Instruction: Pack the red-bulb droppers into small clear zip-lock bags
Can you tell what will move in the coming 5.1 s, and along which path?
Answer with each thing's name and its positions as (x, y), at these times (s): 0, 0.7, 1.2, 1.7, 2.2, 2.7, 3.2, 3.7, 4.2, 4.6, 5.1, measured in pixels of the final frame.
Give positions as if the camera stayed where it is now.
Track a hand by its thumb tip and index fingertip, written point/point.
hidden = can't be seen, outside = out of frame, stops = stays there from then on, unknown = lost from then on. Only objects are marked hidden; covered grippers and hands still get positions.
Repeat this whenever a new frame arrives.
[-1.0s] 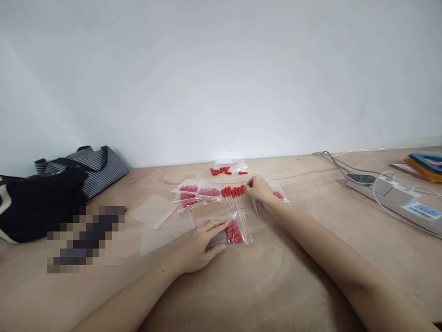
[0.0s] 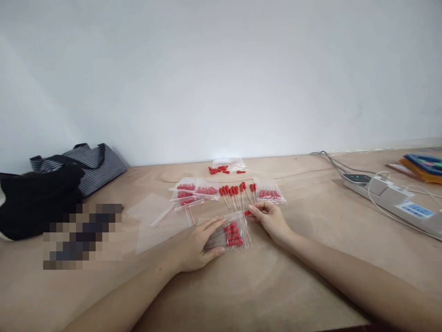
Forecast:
clear zip-lock bag: (225, 231) (226, 233) (226, 236) (225, 239) (225, 238) (233, 234) (235, 215) (232, 210) stops
red-bulb dropper: (239, 218) (229, 220) (228, 225) (226, 228) (225, 226) (233, 223) hidden hidden hidden hidden hidden
left hand: (222, 249)/(226, 221) (221, 250)/(228, 224) (220, 249)/(228, 230) (220, 252)/(230, 230) (220, 253)/(231, 239) (217, 243)/(228, 229) (222, 223)/(227, 213) (220, 234)/(226, 228) (221, 223)/(224, 226) stops
right hand: (249, 205)/(253, 210) (237, 220)/(231, 215) (243, 224)/(244, 222) (241, 229)/(241, 225) (240, 224)/(245, 222) (249, 225)/(256, 224) (251, 218)/(255, 223) (251, 224)/(246, 221) (247, 222)/(248, 223) (231, 223)/(231, 222) (230, 222)/(229, 221)

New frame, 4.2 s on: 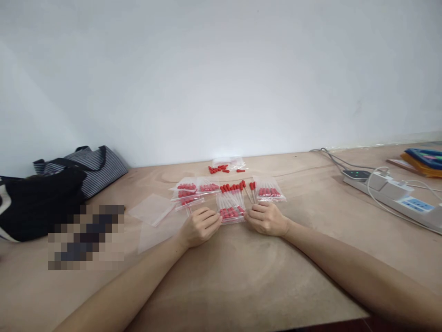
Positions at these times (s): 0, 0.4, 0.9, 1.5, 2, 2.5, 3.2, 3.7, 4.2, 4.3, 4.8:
clear zip-lock bag: (231, 207) (230, 207) (230, 207) (230, 205) (228, 206) (227, 209) (264, 183) stops
clear zip-lock bag: (162, 231) (162, 231) (162, 231) (162, 231) (162, 231) (162, 231) (162, 231) (171, 228) (198, 228) (207, 230) (208, 230)
left hand: (221, 221)/(224, 224) (220, 221)/(223, 224) (219, 220)/(222, 222) (219, 220)/(225, 219) (218, 218)/(221, 219) (218, 220)/(208, 232) (197, 224)/(201, 222) (179, 253)/(182, 234) (204, 236)/(211, 218) (209, 241)/(218, 222) (233, 241)/(228, 210)
right hand: (247, 220)/(248, 221) (231, 221)/(231, 220) (230, 220)/(229, 219) (229, 220)/(231, 220) (240, 219)/(238, 218) (243, 219)/(241, 219) (275, 187)/(272, 188) (273, 188)/(274, 188) (243, 209)/(246, 208) (237, 209)/(244, 209) (240, 210)/(247, 214)

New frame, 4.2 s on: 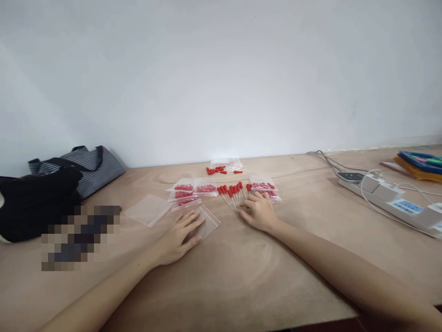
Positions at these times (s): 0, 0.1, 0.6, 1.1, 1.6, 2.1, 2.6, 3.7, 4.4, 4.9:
clear zip-lock bag: (193, 229) (203, 230) stops
red-bulb dropper: hidden hidden (237, 197) (238, 197) (238, 195) (242, 208) (241, 210) (241, 212) (240, 212) (225, 230)
left hand: (200, 237)/(207, 219) (205, 241)/(214, 223) (229, 242)/(224, 210) (226, 249)/(223, 215) (227, 249)/(223, 216) (225, 242)/(224, 216) (228, 250)/(224, 216) (218, 226)/(226, 219) (219, 227)/(226, 218) (224, 234)/(225, 215)
right hand: (239, 210)/(243, 209) (234, 210)/(240, 210) (237, 211)/(243, 215) (231, 196)/(235, 195) (232, 189)/(238, 193) (245, 203)/(251, 193) (244, 203)/(250, 197) (246, 198)/(252, 200) (244, 200)/(251, 203) (231, 226)/(235, 224)

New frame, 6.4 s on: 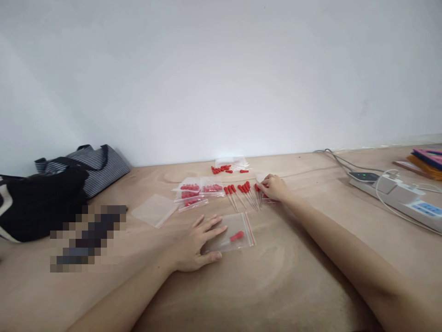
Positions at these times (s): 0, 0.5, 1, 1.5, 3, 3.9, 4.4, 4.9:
red-bulb dropper: (258, 196) (258, 195) (254, 194) (252, 189) (230, 229) (224, 234) stops
red-bulb dropper: hidden hidden hidden hidden (254, 197) (253, 196) (260, 214) (250, 229)
right hand: (258, 185)/(260, 188) (258, 185)/(265, 185) (257, 190)/(262, 187) (252, 187)/(255, 190) (236, 226)/(237, 225) (256, 196)/(254, 198) (267, 207)/(262, 209) (252, 238)/(247, 234)

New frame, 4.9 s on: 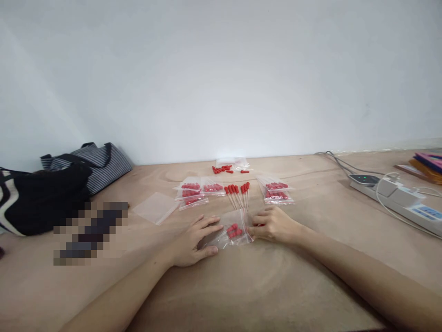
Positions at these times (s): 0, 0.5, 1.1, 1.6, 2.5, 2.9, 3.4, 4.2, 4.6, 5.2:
red-bulb dropper: (249, 228) (249, 229) (233, 235) (224, 238) stops
red-bulb dropper: hidden hidden (247, 195) (247, 195) (251, 189) (258, 207) (243, 214) (224, 223) (221, 224) (221, 224)
right hand: (251, 237)/(246, 234) (264, 232)/(257, 221) (244, 231)/(240, 233) (239, 237)/(247, 237) (252, 175)/(253, 175) (267, 189)/(267, 190) (254, 201)/(260, 203) (233, 219)/(239, 225) (248, 185)/(249, 186) (263, 182)/(261, 184)

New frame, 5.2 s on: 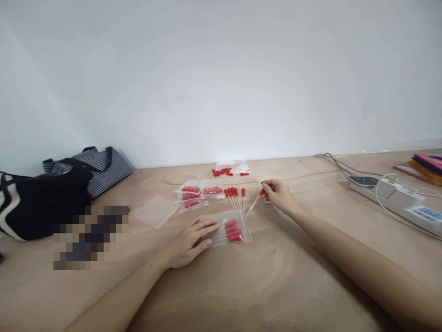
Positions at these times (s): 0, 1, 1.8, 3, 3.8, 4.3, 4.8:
clear zip-lock bag: (224, 229) (226, 227) (223, 226) (223, 224) (214, 223) (218, 215) (217, 214)
red-bulb dropper: (256, 201) (231, 217) (222, 222) (219, 219) hidden hidden hidden
left hand: (211, 240)/(221, 227) (210, 241)/(221, 228) (210, 242)/(221, 228) (210, 241)/(222, 230) (214, 238)/(217, 220) (208, 228)/(218, 226) (208, 227)/(213, 231)
right hand: (264, 184)/(261, 186) (241, 213)/(245, 211) (233, 219)/(231, 213) (232, 216)/(227, 219) (234, 226)/(233, 225) stops

